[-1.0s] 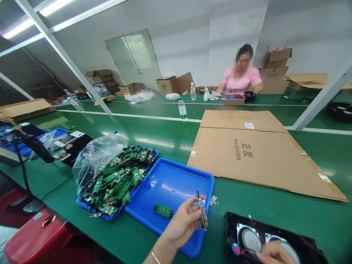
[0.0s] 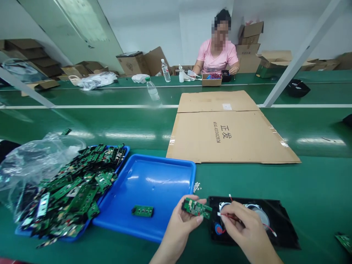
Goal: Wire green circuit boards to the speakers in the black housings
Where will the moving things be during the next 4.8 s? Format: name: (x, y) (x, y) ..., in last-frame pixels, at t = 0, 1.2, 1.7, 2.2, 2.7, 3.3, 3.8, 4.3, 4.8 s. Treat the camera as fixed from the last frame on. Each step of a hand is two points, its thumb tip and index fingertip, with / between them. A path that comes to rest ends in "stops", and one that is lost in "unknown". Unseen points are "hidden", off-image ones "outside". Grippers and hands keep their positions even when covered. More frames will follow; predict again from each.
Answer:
small green circuit board: (197, 208) (205, 216) (205, 218) (210, 219) (220, 219) (231, 218) (232, 218) (234, 230) (240, 228)
left hand: (205, 217)/(196, 199) (209, 220)/(205, 213) (209, 222)/(206, 220) (210, 226)/(206, 209) unknown
right hand: (223, 212)/(222, 221) (218, 217)/(214, 226) (217, 221)/(212, 229) (224, 225)/(218, 226) (271, 224)/(272, 227) (251, 218)/(245, 228) (251, 219)/(249, 229) (249, 221)/(252, 236) (252, 220)/(252, 232)

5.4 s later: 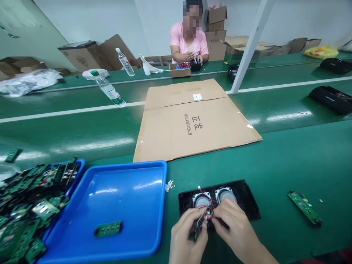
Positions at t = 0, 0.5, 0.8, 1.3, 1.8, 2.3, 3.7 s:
small green circuit board: (199, 224) (197, 226) (197, 228) (198, 227) (200, 214) stops
left hand: (201, 219)/(208, 213) (198, 220)/(206, 212) (197, 222)/(206, 215) (203, 220)/(206, 209) (202, 213)/(202, 204) (201, 215)/(202, 205) (200, 216)/(206, 207)
right hand: (214, 212)/(213, 221) (212, 197)/(208, 205) (210, 187)/(206, 192) (213, 199)/(207, 196) (224, 218)/(216, 217) (215, 209)/(210, 213) (214, 211)/(210, 212)

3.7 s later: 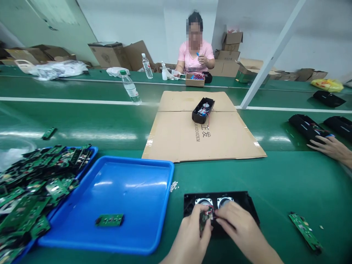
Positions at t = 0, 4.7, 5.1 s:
small green circuit board: (110, 220) (155, 229) (159, 231)
left hand: (205, 219)/(210, 212) (152, 212)/(162, 200) (162, 222)/(177, 221)
right hand: (219, 216)/(215, 217) (166, 240)/(163, 247) (174, 227)/(167, 230)

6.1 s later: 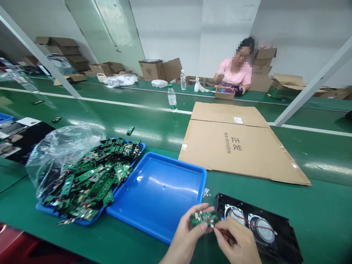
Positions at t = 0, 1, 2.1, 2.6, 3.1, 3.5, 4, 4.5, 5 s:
small green circuit board: (204, 219) (208, 214) (209, 220) (219, 222) (229, 223) (236, 224) (235, 220) (235, 223) (237, 225)
left hand: (208, 225)/(206, 209) (209, 223)/(210, 210) (210, 231)/(209, 217) unknown
right hand: (218, 227)/(216, 236) (221, 217)/(217, 227) (222, 223)/(214, 225) (258, 221)/(251, 218) (277, 225)/(271, 227) (263, 225)/(256, 224) (256, 224)/(245, 227) (254, 224)/(250, 236) (253, 223)/(250, 233)

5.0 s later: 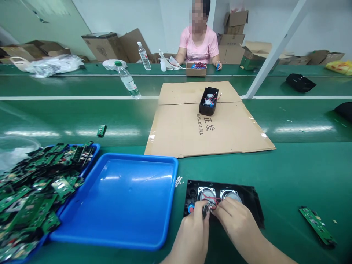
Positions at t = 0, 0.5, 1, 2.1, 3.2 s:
small green circuit board: (206, 210) (206, 216) (202, 226) (206, 212) (206, 211)
left hand: (201, 213)/(209, 207) (202, 219)/(211, 210) (199, 222)/(206, 217) (206, 206)/(206, 205) (203, 208)/(209, 201)
right hand: (216, 207)/(215, 216) (213, 209)/(208, 210) (220, 194)/(212, 196) (220, 203)/(216, 215) (217, 209)/(212, 191)

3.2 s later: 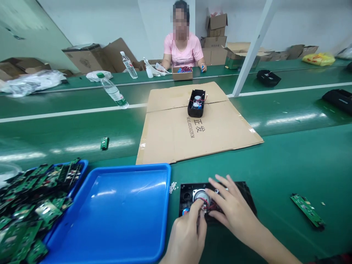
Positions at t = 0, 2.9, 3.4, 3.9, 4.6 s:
black housing with two speakers: (216, 203) outside outside hidden hidden
small green circuit board: (105, 143) (101, 142) (133, 161) (157, 228) (144, 233)
left hand: (197, 212)/(203, 204) (113, 142)/(108, 143) (144, 160)/(142, 158) (163, 229)/(173, 217) (162, 217)/(169, 225)

